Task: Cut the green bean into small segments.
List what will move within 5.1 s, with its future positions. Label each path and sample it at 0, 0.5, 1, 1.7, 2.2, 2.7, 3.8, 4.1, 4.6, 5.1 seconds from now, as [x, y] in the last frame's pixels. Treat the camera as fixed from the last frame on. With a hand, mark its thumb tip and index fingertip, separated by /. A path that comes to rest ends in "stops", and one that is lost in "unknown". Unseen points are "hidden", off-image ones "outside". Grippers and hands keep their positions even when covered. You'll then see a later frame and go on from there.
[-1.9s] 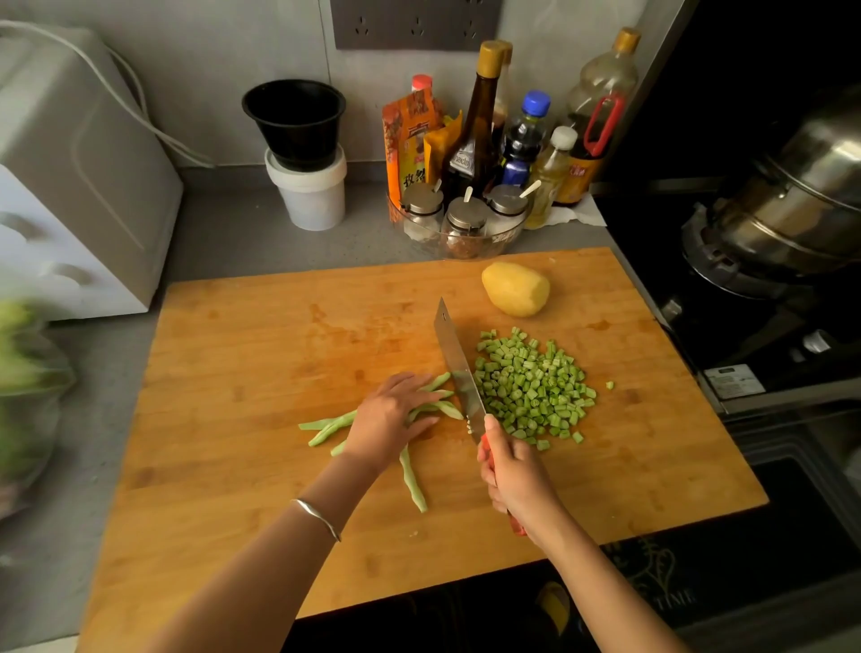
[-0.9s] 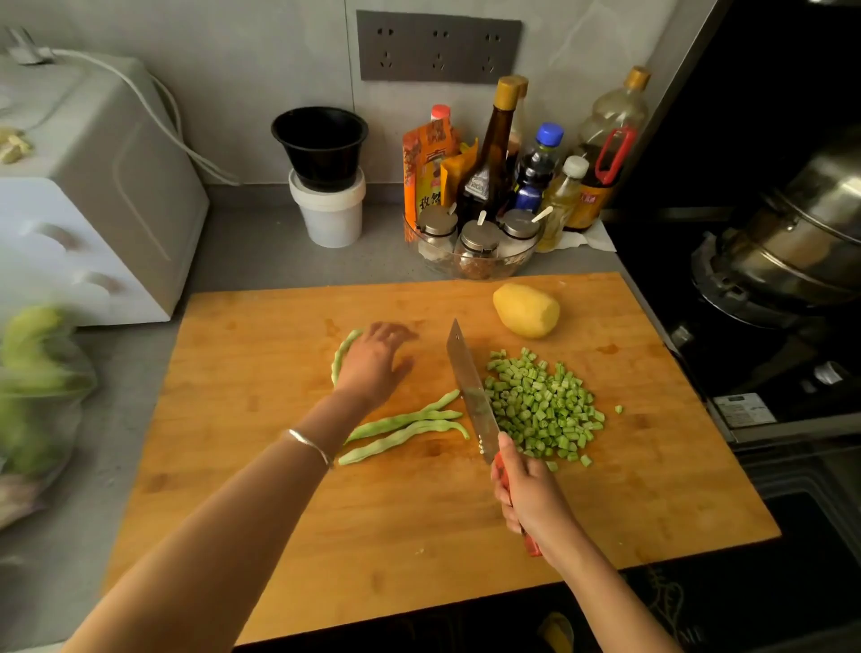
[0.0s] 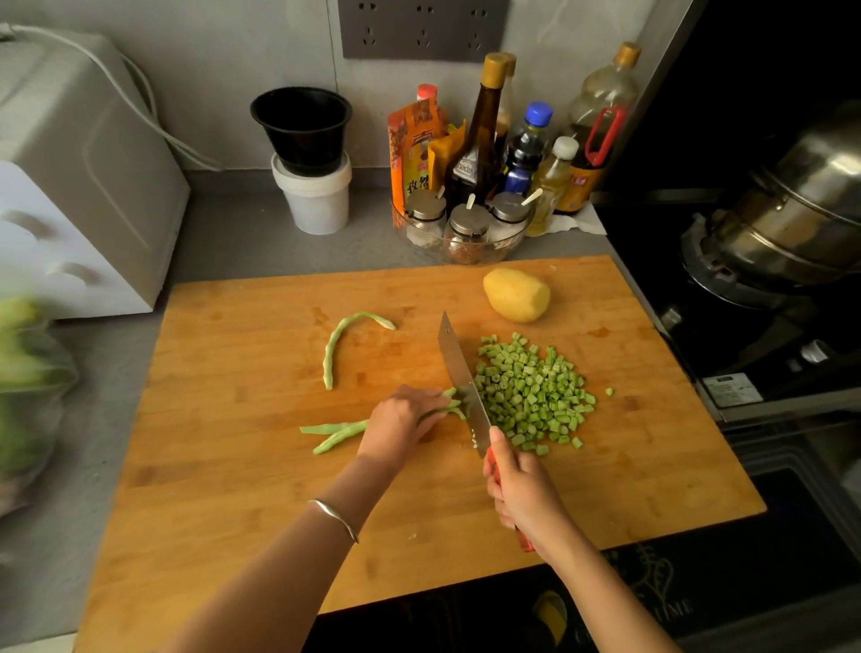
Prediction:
kitchen knife with red handle: [472, 411] [474, 409] [488, 406] [489, 397] [465, 402] [481, 399] [483, 393] [478, 405] [489, 403] [470, 404]
bunch of green beans: [390, 419] [392, 419] [399, 420] [396, 420] [393, 419] [401, 416] [411, 411] stops
right hand: [490, 427]/[486, 477] [492, 427]/[491, 476] [506, 428]/[501, 479] [505, 414]/[501, 465] [479, 416]/[483, 469] [500, 417]/[499, 470] [502, 410]/[500, 463] [495, 420]/[495, 473] [502, 419]/[500, 471] [487, 422]/[487, 475]

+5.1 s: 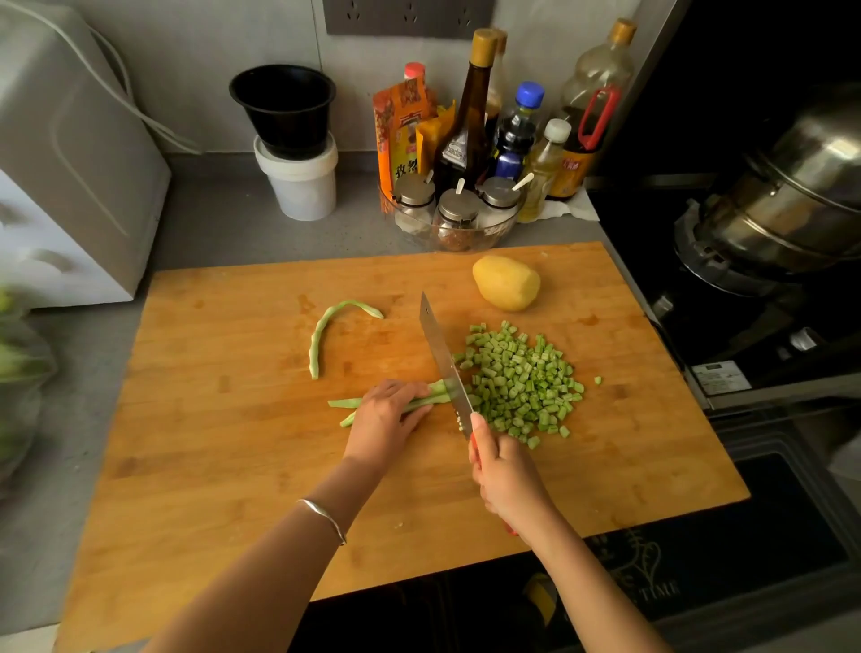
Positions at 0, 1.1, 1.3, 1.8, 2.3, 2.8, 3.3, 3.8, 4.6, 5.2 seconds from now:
kitchen knife with red handle: [456, 393] [450, 374] [464, 376] [447, 382] [477, 376] [463, 370] [490, 390] [462, 373] [460, 370] [445, 365]
bunch of green beans: [393, 400] [399, 394] [399, 392] [396, 394] [408, 386] [394, 382] [395, 390] [408, 386] stops
left hand: [427, 408]/[426, 392] [423, 402]/[423, 385] [422, 400]/[423, 383] [422, 403]/[422, 384] [437, 393]/[435, 375] [409, 387]/[411, 370] [411, 397]/[412, 379] [426, 392]/[428, 378] [425, 395]/[424, 373] [419, 392]/[421, 377]
right hand: [472, 411]/[473, 464] [461, 383]/[461, 437] [477, 386]/[473, 438] [459, 394]/[461, 449] [493, 390]/[488, 437] [480, 387]/[475, 437] [509, 405]/[502, 454] [481, 389]/[476, 439] [478, 386]/[474, 437] [461, 378]/[458, 428]

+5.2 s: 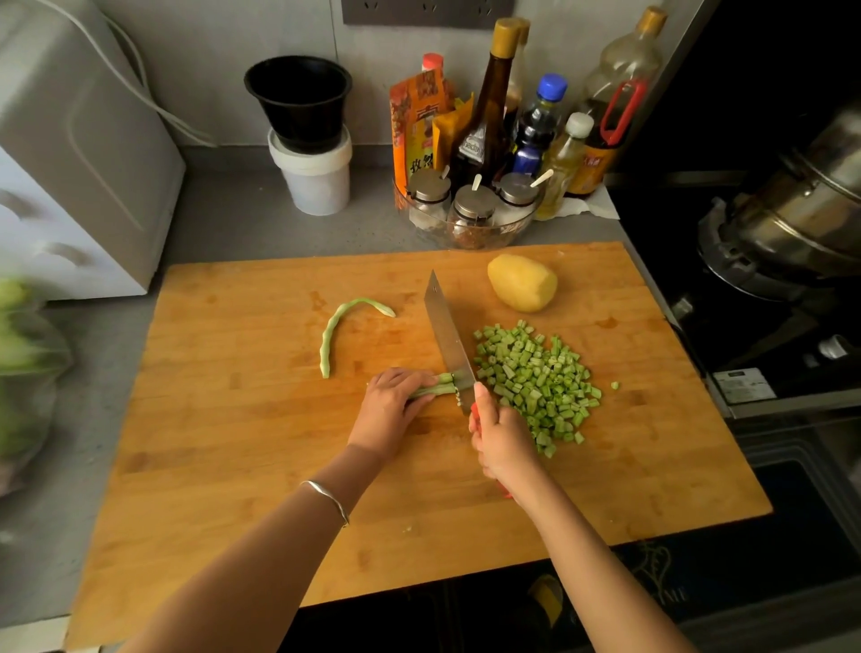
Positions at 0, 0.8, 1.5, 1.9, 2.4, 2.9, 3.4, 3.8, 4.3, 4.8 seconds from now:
kitchen knife with red handle: [459, 368] [465, 374] [474, 369] [459, 374] [460, 368] [458, 371] [449, 365] [483, 368] [456, 376] [475, 374]
right hand: [476, 381]/[471, 432] [481, 393]/[478, 445] [491, 387]/[484, 436] [474, 391]/[472, 442] [475, 381]/[470, 434] [477, 390]/[473, 444] [464, 380]/[461, 432] [499, 387]/[494, 437] [474, 392]/[474, 444] [488, 387]/[480, 438]

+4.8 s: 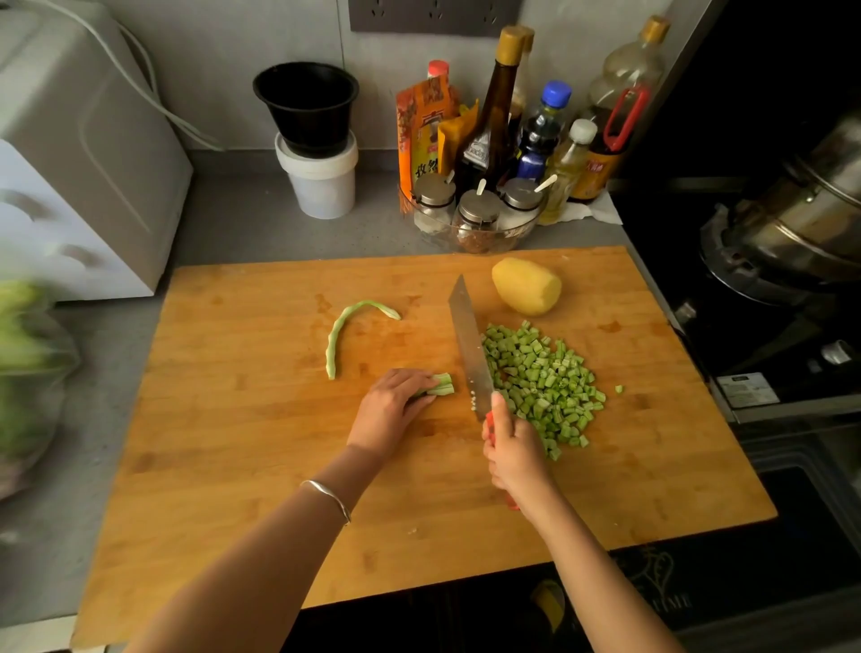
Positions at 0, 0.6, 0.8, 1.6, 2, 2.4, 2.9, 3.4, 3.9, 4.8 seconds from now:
kitchen knife with red handle: [479, 377] [454, 374] [451, 376] [454, 372] [444, 368] [473, 368] [498, 354] [470, 367] [448, 383] [452, 375]
left hand: [430, 397]/[434, 382] [426, 396]/[430, 381] [424, 397]/[429, 385] [426, 401]/[428, 381] [419, 399]/[422, 392] [419, 398]/[424, 390] [459, 398]/[458, 387] [417, 400]/[407, 370] [422, 391]/[419, 370] [430, 393]/[425, 368]
right hand: [492, 390]/[483, 441] [470, 390]/[467, 442] [465, 391]/[465, 444] [470, 389]/[467, 441] [458, 378]/[459, 432] [486, 380]/[479, 430] [517, 370]/[511, 419] [491, 384]/[482, 434] [466, 397]/[460, 449] [469, 391]/[466, 444]

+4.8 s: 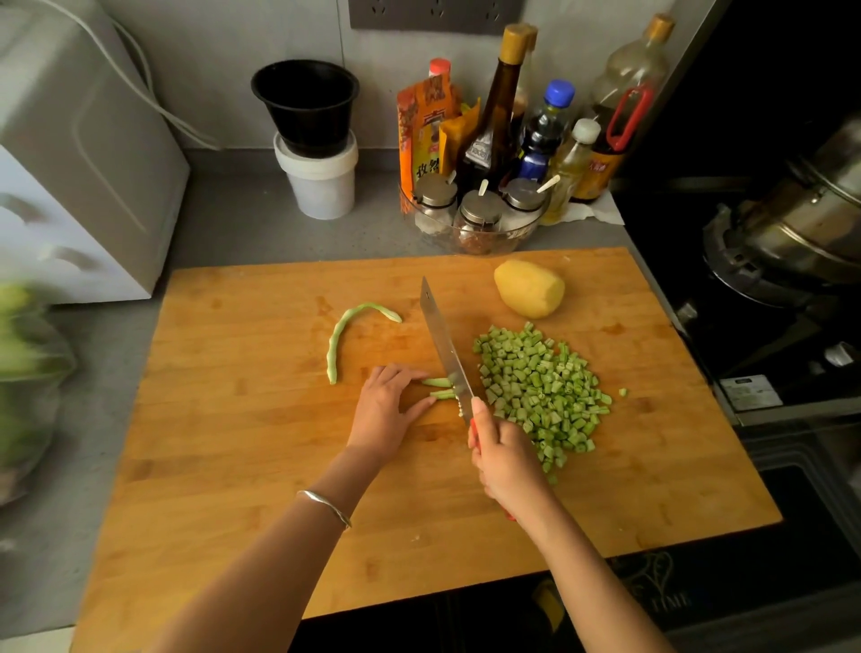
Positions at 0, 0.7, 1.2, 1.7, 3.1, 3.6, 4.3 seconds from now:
kitchen knife with red handle: [456, 380] [476, 379] [460, 381] [452, 372] [517, 362] [458, 382] [515, 359]
curved green bean: [346, 316] [346, 316] [346, 316] [346, 316] [346, 316] [341, 323] [426, 409]
left hand: [433, 397]/[428, 372] [434, 392]/[432, 375] [436, 396]/[430, 380] [441, 399]/[433, 374] [468, 367]/[466, 360] [369, 342]/[366, 315] [457, 377]/[448, 377]
right hand: [474, 397]/[471, 450] [489, 394]/[484, 445] [475, 397]/[474, 450] [464, 384]/[464, 437] [537, 381]/[527, 428] [478, 400]/[471, 449] [533, 379]/[523, 428]

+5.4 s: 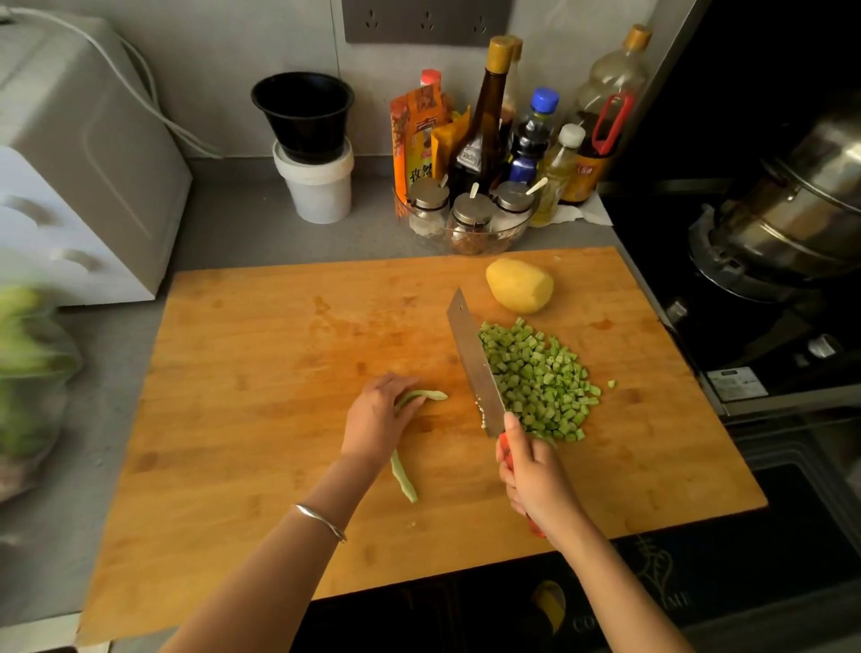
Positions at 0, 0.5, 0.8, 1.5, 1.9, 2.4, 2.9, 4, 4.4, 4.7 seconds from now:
kitchen knife with red handle: [486, 396] [461, 399] [452, 381] [446, 385] [470, 387] [451, 384] [450, 393] [474, 383] [454, 392] [450, 381]
curved green bean: [394, 431] [401, 437] [400, 440] [403, 440] [402, 418] [397, 417] [407, 410] [408, 403] stops
left hand: [422, 399]/[420, 382] [421, 400]/[423, 394] [422, 402]/[422, 398] [421, 408]/[420, 404] [429, 399]/[418, 386] [415, 403]/[414, 399] [421, 402]/[420, 395] [428, 401]/[417, 384] [414, 405]/[412, 398] [418, 402]/[415, 397]
right hand: [505, 414]/[500, 465] [476, 418]/[475, 470] [469, 389]/[467, 441] [460, 397]/[460, 452] [487, 405]/[483, 456] [462, 399]/[458, 450] [465, 405]/[464, 459] [493, 394]/[487, 443] [474, 408]/[472, 456] [466, 390]/[465, 441]

